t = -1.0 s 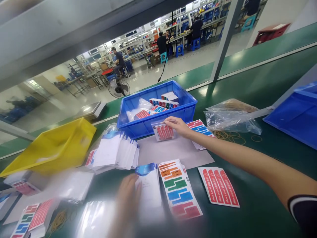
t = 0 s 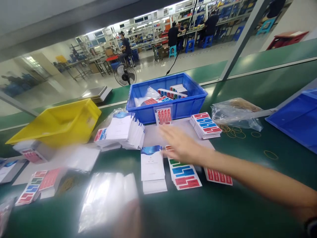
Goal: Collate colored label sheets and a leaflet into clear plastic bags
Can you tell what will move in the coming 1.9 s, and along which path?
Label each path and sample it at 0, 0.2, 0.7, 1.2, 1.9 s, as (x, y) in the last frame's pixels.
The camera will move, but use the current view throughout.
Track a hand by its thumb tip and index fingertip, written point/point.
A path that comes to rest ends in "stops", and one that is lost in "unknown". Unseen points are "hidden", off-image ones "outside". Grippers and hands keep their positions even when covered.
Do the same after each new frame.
white and blue leaflet: (152, 163) (153, 162) (149, 164) (143, 229) (168, 229)
multicolored label sheet: (183, 172) (183, 172) (183, 172) (183, 172) (181, 166)
right hand: (161, 152)/(157, 134) (147, 196)/(143, 172) (154, 191)/(143, 182) outside/(160, 217) (194, 184)/(185, 175)

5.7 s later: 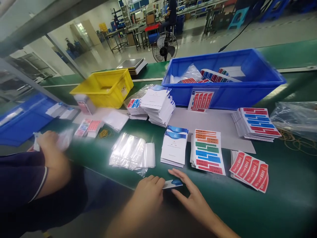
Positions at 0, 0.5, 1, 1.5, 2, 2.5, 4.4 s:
multicolored label sheet: hidden hidden hidden (162, 179) (165, 179) (168, 184) (191, 179)
red label sheet: hidden hidden hidden (182, 182) (190, 198) (192, 204) (214, 196)
clear plastic bag: hidden hidden (130, 150) (130, 146) (171, 170) (171, 175) hidden
left hand: (158, 191)/(165, 191) (134, 155)/(131, 153) (135, 154)/(135, 156) (134, 154)/(132, 158) (179, 192)/(173, 199) (177, 194)/(178, 204) (146, 182)/(147, 186)
right hand: (174, 187)/(172, 170) (176, 185)/(171, 185) (177, 182)/(172, 183) (185, 180)/(181, 173) (181, 189)/(177, 192) (181, 192)/(186, 206) (211, 199)/(201, 188)

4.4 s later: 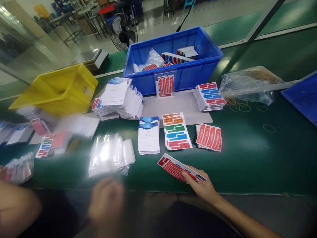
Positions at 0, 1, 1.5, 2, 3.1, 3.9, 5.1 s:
multicolored label sheet: (165, 161) (178, 171) (177, 171) (175, 171) (166, 168) hidden hidden
red label sheet: (179, 171) (181, 186) (180, 187) (178, 186) (170, 185) (148, 184) hidden
clear plastic bag: hidden (154, 168) (152, 169) (149, 169) (158, 175) (149, 181) (159, 182)
left hand: (125, 181)/(126, 184) (164, 176)/(165, 182) (163, 174)/(165, 176) (161, 173)/(164, 172) (163, 182)/(166, 187) (144, 182)/(145, 194) (156, 185)/(158, 185)
right hand: (182, 172)/(175, 166) (183, 180)/(178, 177) (180, 180)/(177, 181) (179, 180)/(175, 179) (170, 173)/(171, 184) (158, 221)/(154, 184) (169, 181)/(162, 183)

